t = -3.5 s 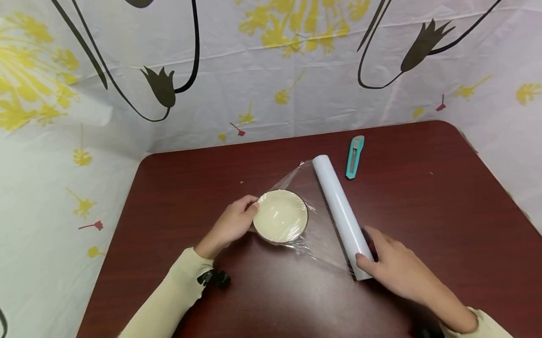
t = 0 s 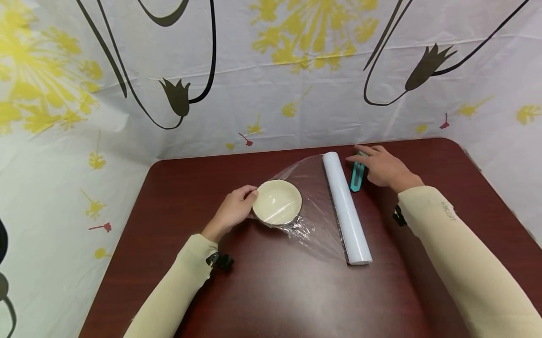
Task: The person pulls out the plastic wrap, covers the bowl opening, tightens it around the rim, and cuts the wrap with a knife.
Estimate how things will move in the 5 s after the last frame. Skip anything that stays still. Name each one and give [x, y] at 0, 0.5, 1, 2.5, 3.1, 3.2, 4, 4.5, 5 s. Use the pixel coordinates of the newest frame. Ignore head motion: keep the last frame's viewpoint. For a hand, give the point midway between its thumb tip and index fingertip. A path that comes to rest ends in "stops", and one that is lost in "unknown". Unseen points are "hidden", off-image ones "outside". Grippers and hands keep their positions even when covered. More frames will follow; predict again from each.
teal utility knife: [358, 173] [361, 174] [379, 178] [383, 182] [381, 183] [380, 183] [379, 179] [365, 167] [345, 157]
left hand: [264, 191] [263, 189] [263, 191] [266, 191] [266, 192] [266, 192] [271, 169] [296, 149] [310, 149]
right hand: [366, 163] [373, 169] [395, 182] [393, 186] [395, 192] [395, 192] [384, 177] [369, 153] [347, 145]

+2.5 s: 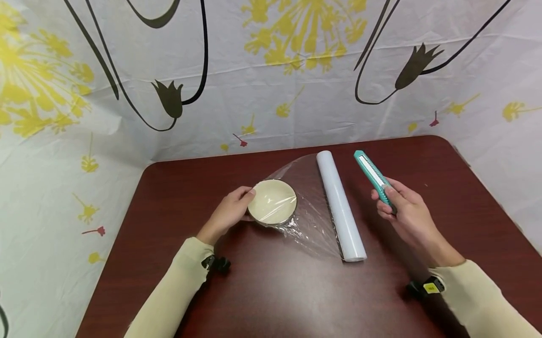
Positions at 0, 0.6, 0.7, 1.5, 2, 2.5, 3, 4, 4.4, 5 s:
teal utility knife: [375, 179] [373, 180] [372, 180] [371, 176] [357, 165] [338, 156] [325, 163] [320, 168] stops
left hand: [261, 191] [261, 192] [261, 192] [266, 169] [289, 149] [304, 148] stops
right hand: [385, 183] [387, 189] [387, 189] [376, 175] [361, 151] [340, 143] [330, 155] [326, 162] [325, 165] [326, 169]

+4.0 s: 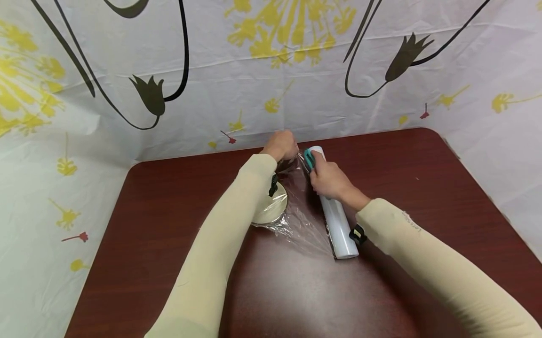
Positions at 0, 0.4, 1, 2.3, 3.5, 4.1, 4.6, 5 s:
teal utility knife: [311, 164] [310, 165] [310, 167] [316, 192] [326, 226] [333, 241] [337, 257] [341, 269]
right hand: [317, 158] [317, 161] [317, 165] [323, 190] [334, 227] [341, 246] [342, 260] [347, 274]

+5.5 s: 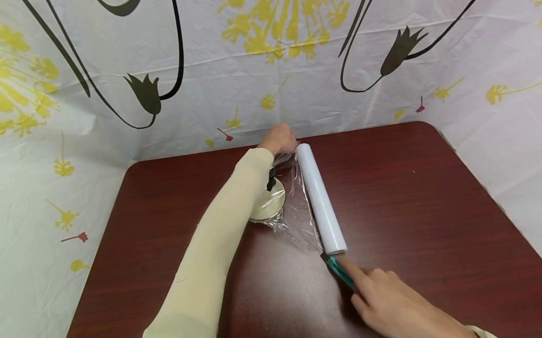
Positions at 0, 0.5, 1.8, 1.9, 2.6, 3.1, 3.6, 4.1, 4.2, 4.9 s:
teal utility knife: [342, 273] [346, 270] [362, 176] [363, 176] [355, 177] [361, 187] stops
left hand: [295, 145] [292, 143] [246, 180] [246, 181] [248, 188] [247, 190] stops
right hand: [349, 279] [351, 271] [369, 172] [369, 171] [362, 171] [367, 177] [349, 173] [306, 216] [306, 228] [298, 227]

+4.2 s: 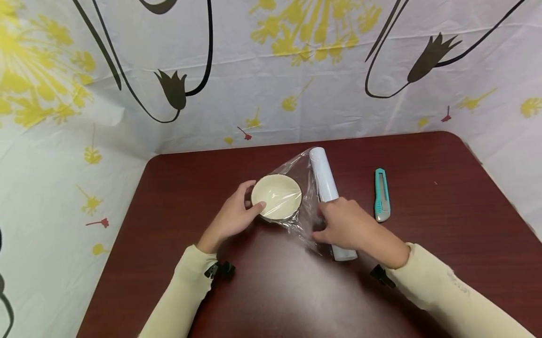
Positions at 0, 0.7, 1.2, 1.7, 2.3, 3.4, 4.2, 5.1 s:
left hand: [264, 192] [265, 193] [265, 193] [265, 194] [265, 193] [273, 181] [269, 184] [265, 184]
right hand: [322, 232] [313, 230] [307, 223] [303, 216] [302, 230] [290, 233] [297, 230] [306, 201]

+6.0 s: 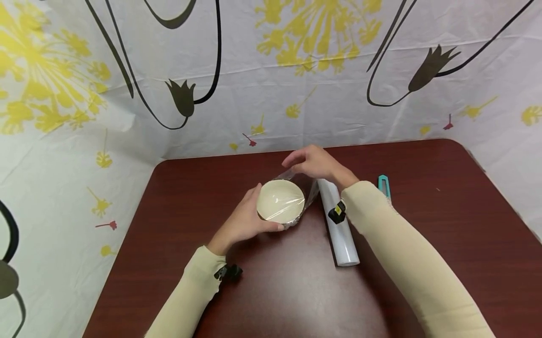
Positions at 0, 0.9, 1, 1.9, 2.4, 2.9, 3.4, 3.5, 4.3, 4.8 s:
right hand: [292, 168] [281, 174] [287, 169] [296, 173] [290, 180] [288, 181] [299, 179] [299, 179] [293, 180] [292, 183]

